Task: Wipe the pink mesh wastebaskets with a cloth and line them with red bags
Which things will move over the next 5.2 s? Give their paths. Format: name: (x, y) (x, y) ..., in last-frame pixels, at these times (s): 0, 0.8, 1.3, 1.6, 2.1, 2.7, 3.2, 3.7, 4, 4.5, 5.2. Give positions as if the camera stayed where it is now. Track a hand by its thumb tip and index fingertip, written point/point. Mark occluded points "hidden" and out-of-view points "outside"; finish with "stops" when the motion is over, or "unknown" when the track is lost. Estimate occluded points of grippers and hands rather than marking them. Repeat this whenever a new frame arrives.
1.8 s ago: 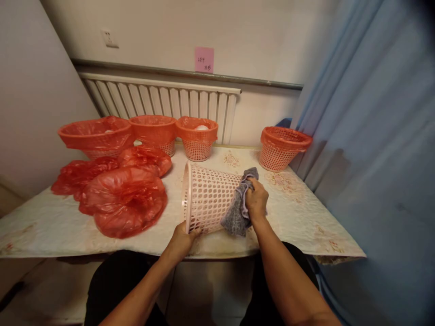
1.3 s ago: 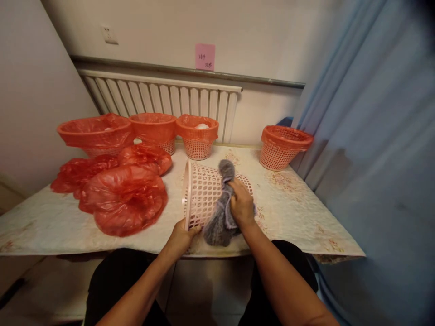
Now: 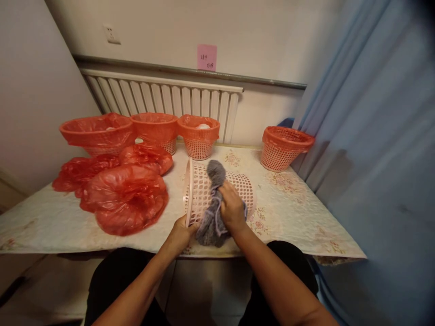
grey cleaning cloth: (215, 207) (228, 208) (225, 204) (204, 209) (208, 208) (212, 203) (241, 204) (208, 205) (199, 210) (221, 208) (224, 208)
left hand: (203, 223)/(204, 215) (203, 225)/(204, 216) (209, 233)/(211, 224) (203, 231)/(205, 230) (202, 227)/(203, 224) (203, 226)/(205, 217) (203, 226)/(205, 218) (206, 235)/(211, 232) (194, 227)/(195, 226) (203, 223)/(205, 215) (204, 222)/(205, 213)
right hand: (227, 199)/(217, 186) (239, 194)/(232, 181) (231, 197)/(220, 183) (206, 223)/(190, 213) (217, 208)/(205, 199) (217, 212)/(205, 200) (254, 188)/(252, 177) (212, 212)/(199, 199) (199, 225)/(185, 216) (232, 197)/(224, 184) (236, 197)/(229, 183)

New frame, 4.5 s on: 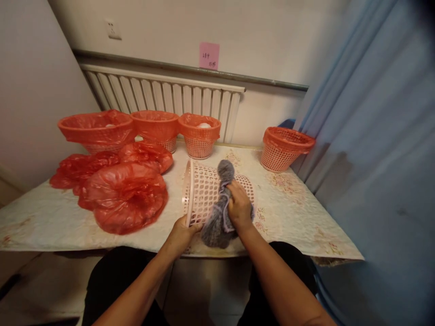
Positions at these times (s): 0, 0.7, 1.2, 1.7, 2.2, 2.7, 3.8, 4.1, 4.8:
grey cleaning cloth: (222, 208) (226, 208) (228, 206) (205, 209) (237, 204) (216, 208) (204, 211) (215, 208) (219, 209)
left hand: (205, 223)/(206, 214) (205, 222)/(206, 213) (211, 232)/(213, 224) (202, 228)/(206, 225) (205, 221)/(206, 212) (204, 223)/(205, 213) (200, 229)/(201, 228) (206, 227)/(207, 221) (206, 227)/(207, 219)
right hand: (234, 197)/(226, 184) (238, 197)/(231, 183) (232, 194)/(223, 181) (207, 222)/(193, 211) (248, 190)/(243, 179) (226, 206)/(215, 193) (205, 227)/(191, 214) (226, 203)/(215, 191) (230, 203)/(220, 189)

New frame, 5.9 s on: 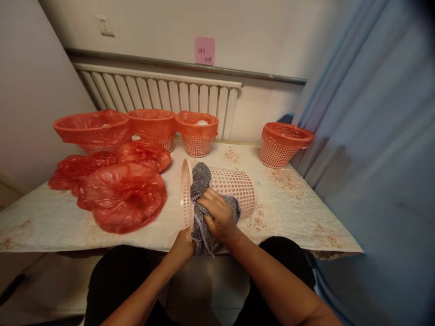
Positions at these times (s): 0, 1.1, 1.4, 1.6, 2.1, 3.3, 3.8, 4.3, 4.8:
grey cleaning cloth: (207, 204) (203, 204) (237, 201) (242, 200) (208, 203) (211, 200) (239, 202) (206, 202) (202, 202)
left hand: (202, 235)/(205, 238) (203, 224)/(204, 218) (202, 222)/(203, 213) (202, 226)/(205, 217) (205, 236)/(212, 234) (204, 224)/(206, 217) (205, 228)/(207, 220) (204, 237)/(209, 235) (198, 231)/(203, 225)
right hand: (210, 212)/(196, 199) (208, 215)/(193, 206) (250, 185)/(246, 174) (257, 182)/(255, 174) (210, 209)/(195, 194) (215, 209)/(204, 197) (253, 184)/(251, 174) (209, 207)/(195, 192) (208, 210)/(195, 199)

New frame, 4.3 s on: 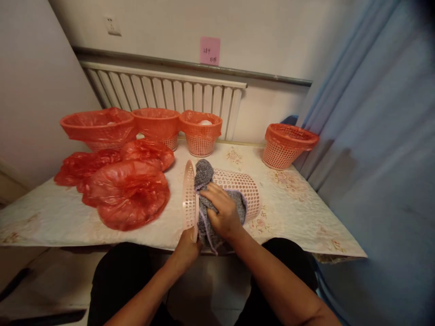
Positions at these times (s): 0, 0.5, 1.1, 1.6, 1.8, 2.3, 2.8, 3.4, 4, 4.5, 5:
grey cleaning cloth: (211, 202) (207, 202) (219, 201) (246, 203) (231, 204) (209, 203) (239, 202) (226, 204) (232, 204) (205, 204) (243, 201)
left hand: (208, 236)/(212, 235) (201, 230)/(207, 225) (204, 227)/(207, 220) (207, 234)/(211, 226) (210, 237)/(214, 232) (203, 229)/(209, 219) (208, 216)/(208, 209) (208, 220)/(208, 213) (212, 237)/(216, 231) (201, 223)/(202, 225) (207, 221)/(208, 214)
right hand: (214, 207)/(200, 192) (213, 210)/(200, 198) (222, 208)/(212, 194) (259, 185)/(257, 175) (238, 191)/(232, 178) (211, 217)/(197, 204) (252, 186)/(249, 175) (238, 194)/(232, 179) (236, 191)/(227, 178) (205, 222)/(193, 208) (255, 188)/(251, 177)

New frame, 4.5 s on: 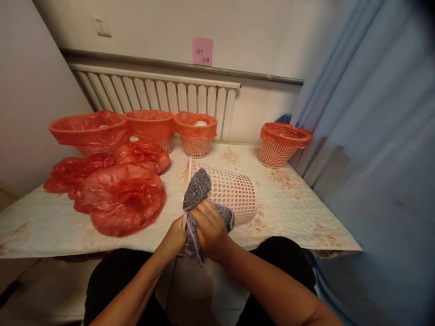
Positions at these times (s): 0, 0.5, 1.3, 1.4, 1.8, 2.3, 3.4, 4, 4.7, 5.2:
grey cleaning cloth: (200, 206) (240, 201) (237, 203) (231, 205) (197, 210) (233, 204) (223, 206) (200, 206) (207, 202) (238, 203)
left hand: (197, 226)/(198, 228) (203, 224)/(204, 216) (206, 232)/(209, 225) (208, 236)/(212, 230) (196, 221)/(200, 216) (201, 220)/(202, 213) (203, 232)/(207, 230) (197, 224)/(200, 221) (200, 225)/(202, 218) (202, 231)/(205, 224)
right hand: (201, 225)/(188, 211) (251, 188)/(247, 177) (246, 187)/(241, 175) (235, 191)/(228, 178) (199, 227)/(184, 214) (247, 187)/(243, 176) (229, 193)/(220, 180) (204, 216)/(191, 207) (213, 214)/(200, 201) (249, 187)/(245, 175)

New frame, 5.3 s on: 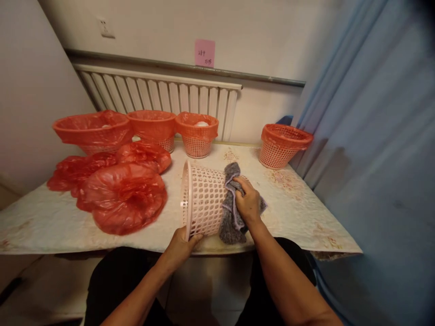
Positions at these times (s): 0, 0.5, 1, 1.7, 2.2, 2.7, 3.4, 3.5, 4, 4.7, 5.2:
pink mesh wastebasket: (213, 197) (220, 196) (215, 195) (215, 193) (218, 194) (216, 192) (213, 198) (214, 199) (203, 201) (199, 213) (203, 210)
grey cleaning cloth: (233, 206) (195, 212) (237, 205) (239, 203) (202, 205) (212, 203) (212, 206) (203, 205) (211, 193) (224, 187) (229, 186)
left hand: (203, 233)/(207, 227) (195, 222)/(198, 226) (201, 224)/(202, 215) (202, 224)/(203, 216) (204, 224)/(206, 222) (202, 225)/(204, 222) (208, 232)/(213, 225) (208, 231)/(213, 226) (221, 232)/(225, 225) (183, 193)/(185, 192) (189, 200)/(189, 202)
right hand: (240, 191)/(233, 178) (196, 229)/(183, 219) (250, 188)/(245, 177) (251, 188)/(248, 176) (208, 220)/(194, 208) (222, 203)/(212, 191) (217, 194)/(206, 182) (204, 196)/(191, 182) (207, 212)/(204, 195) (215, 196)/(206, 192) (230, 200)/(236, 201)

